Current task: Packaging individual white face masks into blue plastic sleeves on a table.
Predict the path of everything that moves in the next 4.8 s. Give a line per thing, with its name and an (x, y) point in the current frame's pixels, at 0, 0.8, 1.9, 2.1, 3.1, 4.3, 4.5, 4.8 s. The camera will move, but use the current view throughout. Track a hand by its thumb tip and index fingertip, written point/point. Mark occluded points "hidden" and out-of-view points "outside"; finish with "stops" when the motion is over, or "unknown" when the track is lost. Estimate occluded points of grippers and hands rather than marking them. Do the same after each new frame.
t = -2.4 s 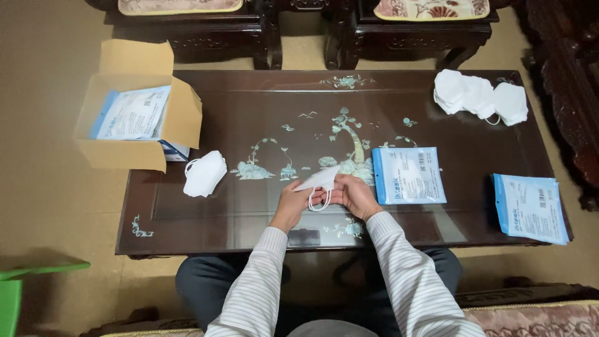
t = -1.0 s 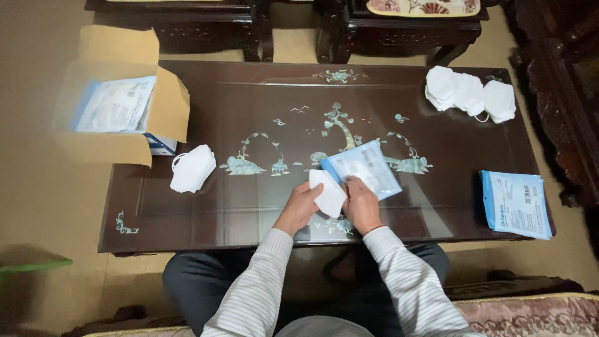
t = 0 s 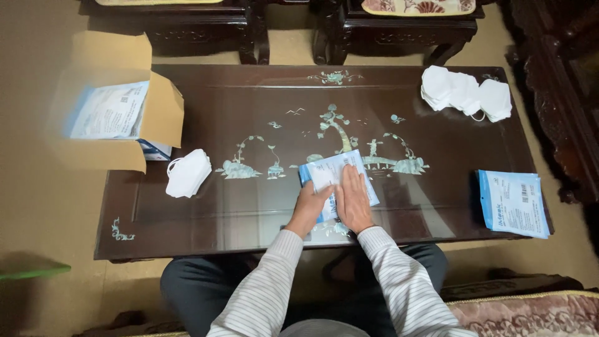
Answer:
blue and white plastic sleeve: (339, 184) (338, 183) (393, 171) stops
white folded face mask: (188, 173) (188, 173) (188, 173) (188, 173) (243, 167) (300, 171) (302, 189) (297, 181)
left hand: (340, 184)/(323, 182) (330, 182)/(322, 182) (290, 180)/(289, 180) (259, 172)/(257, 171) (230, 174)/(225, 172) (298, 183)/(298, 181) (298, 188)/(298, 183) (275, 168)/(293, 168)
right hand: (336, 188)/(344, 167) (332, 190)/(336, 170) (382, 175)/(390, 159) (385, 171)/(397, 157) (385, 173)/(398, 160) (305, 181)/(305, 182) (317, 176)/(311, 178) (310, 177)/(315, 171)

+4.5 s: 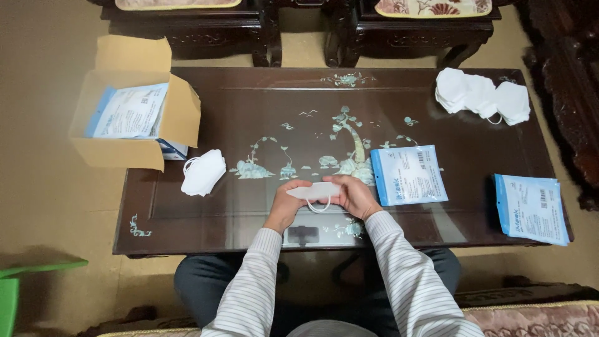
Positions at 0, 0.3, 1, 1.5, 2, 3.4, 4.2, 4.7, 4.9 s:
blue and white plastic sleeve: (409, 174) (409, 174) (409, 173) (365, 178) (362, 178) (342, 183) (342, 187) (408, 174) (413, 175)
white folded face mask: (314, 191) (309, 183) (310, 183) (329, 189) (331, 189) hidden hidden hidden hidden
left hand: (310, 190)/(311, 184) (289, 169)/(306, 170) (310, 177)/(308, 175) (327, 186)/(324, 186) (327, 187)/(325, 186) (338, 184)/(329, 182) (319, 186)/(308, 180) (309, 185)/(304, 180) (293, 180)/(291, 177)
right hand: (330, 178)/(324, 180) (322, 178)/(327, 173) (382, 179)/(393, 174) (352, 185)/(353, 185) (356, 183)/(357, 183) (340, 192)/(347, 172) (334, 194)/(341, 175) (402, 181)/(406, 166) (406, 179)/(415, 163)

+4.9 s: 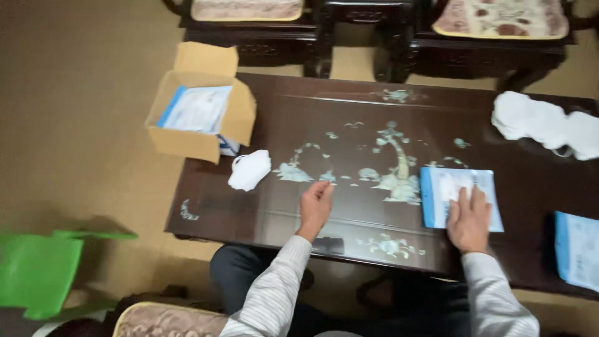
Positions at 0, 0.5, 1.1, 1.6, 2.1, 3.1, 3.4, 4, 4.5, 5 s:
blue and white plastic sleeve: (460, 198) (459, 199) (459, 199) (459, 199) (459, 199) (459, 199) (459, 199) (430, 200) (384, 203) (389, 203)
white folded face mask: (250, 170) (252, 167) (279, 166) (358, 187) (354, 181) (347, 197) (348, 196) (372, 207) (350, 203) hidden
left hand: (331, 187)/(329, 184) (250, 179)/(234, 170) (267, 175)/(265, 172) (345, 191)/(345, 190) (351, 193)/(350, 194) (353, 190)/(348, 191) (352, 188)/(348, 189) (370, 199)/(371, 201) (351, 197)/(349, 198) (395, 197)/(373, 195)
right hand: (451, 202)/(462, 187) (450, 201)/(461, 187) (449, 201)/(462, 188) (422, 186)/(429, 178) (358, 194)/(359, 196) (366, 195)/(370, 191) (432, 195)/(446, 188) (418, 204)/(421, 204) (371, 207)/(374, 206) (387, 205)/(402, 185)

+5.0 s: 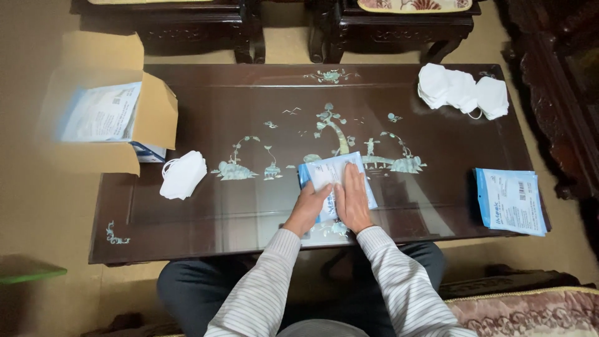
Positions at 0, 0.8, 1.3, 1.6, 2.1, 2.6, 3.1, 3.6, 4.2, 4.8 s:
blue and white plastic sleeve: (337, 185) (337, 186) (336, 188) (344, 184) (401, 172) stops
white folded face mask: (183, 175) (183, 175) (183, 175) (183, 175) (183, 175) (183, 175) (183, 175) (183, 172) (287, 177) (301, 171)
left hand: (341, 179)/(321, 179) (331, 183)/(320, 181) (319, 189)/(314, 194) (295, 185)/(290, 183) (283, 182)/(287, 179) (182, 186)/(162, 176) (184, 185)/(164, 179) (183, 184)/(166, 183) (275, 179)/(271, 181) (299, 181)/(299, 183)
right hand: (336, 187)/(346, 165) (330, 189)/(335, 168) (327, 191)/(332, 171) (332, 186)/(340, 167) (393, 174)/(399, 158) (390, 173)/(398, 159) (390, 172)/(398, 158) (388, 170)/(397, 156) (369, 167)/(373, 160) (308, 183)/(307, 183)

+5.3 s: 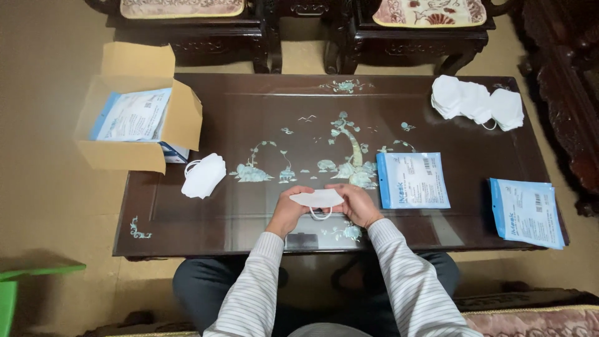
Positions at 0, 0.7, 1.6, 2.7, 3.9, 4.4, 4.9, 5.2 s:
blue and white plastic sleeve: (413, 181) (413, 181) (360, 181) (336, 187) (341, 188) (402, 179) stops
white folded face mask: (316, 198) (314, 193) (329, 198) hidden hidden hidden hidden hidden
left hand: (312, 195)/(313, 191) (316, 183)/(311, 185) (329, 193)/(327, 194) (337, 187)/(328, 187) (299, 186)/(292, 183) (294, 187)/(297, 185) (199, 191)/(181, 181) (199, 192)/(182, 178)
right hand: (331, 188)/(324, 187) (379, 175)/(388, 168) (350, 192)/(351, 193) (335, 193)/(339, 172) (334, 193)/(342, 173) (398, 181)/(403, 165) stops

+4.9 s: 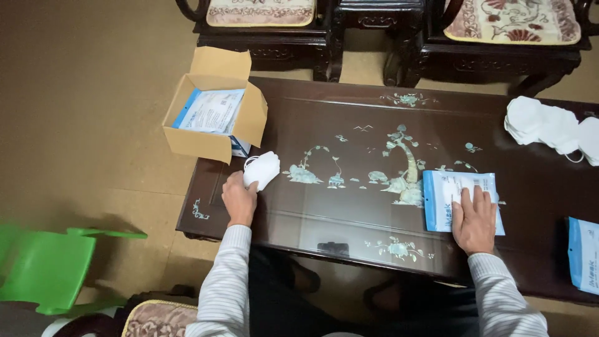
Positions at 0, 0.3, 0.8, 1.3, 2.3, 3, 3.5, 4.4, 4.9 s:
blue and white plastic sleeve: (462, 202) (462, 202) (462, 202) (462, 202) (462, 202) (462, 202) (462, 202) (461, 201) (399, 200)
white folded face mask: (261, 170) (261, 170) (261, 170) (261, 169) (361, 188) (362, 181) (357, 197) (364, 198) (366, 200)
left hand: (255, 185)/(242, 173) (255, 185)/(242, 170) (255, 185)/(246, 178) (257, 185)/(245, 176) (350, 191)/(348, 190) (359, 196)/(357, 195) (331, 175)/(353, 179) (361, 192)/(358, 191) (368, 200)/(365, 201)
right hand: (456, 205)/(464, 190) (456, 206)/(464, 190) (456, 206)/(465, 190) (456, 205)/(465, 189) (373, 195)/(374, 185) (365, 197)/(363, 195) (368, 196)/(372, 192) (438, 199)/(442, 200) (380, 205)/(384, 207)

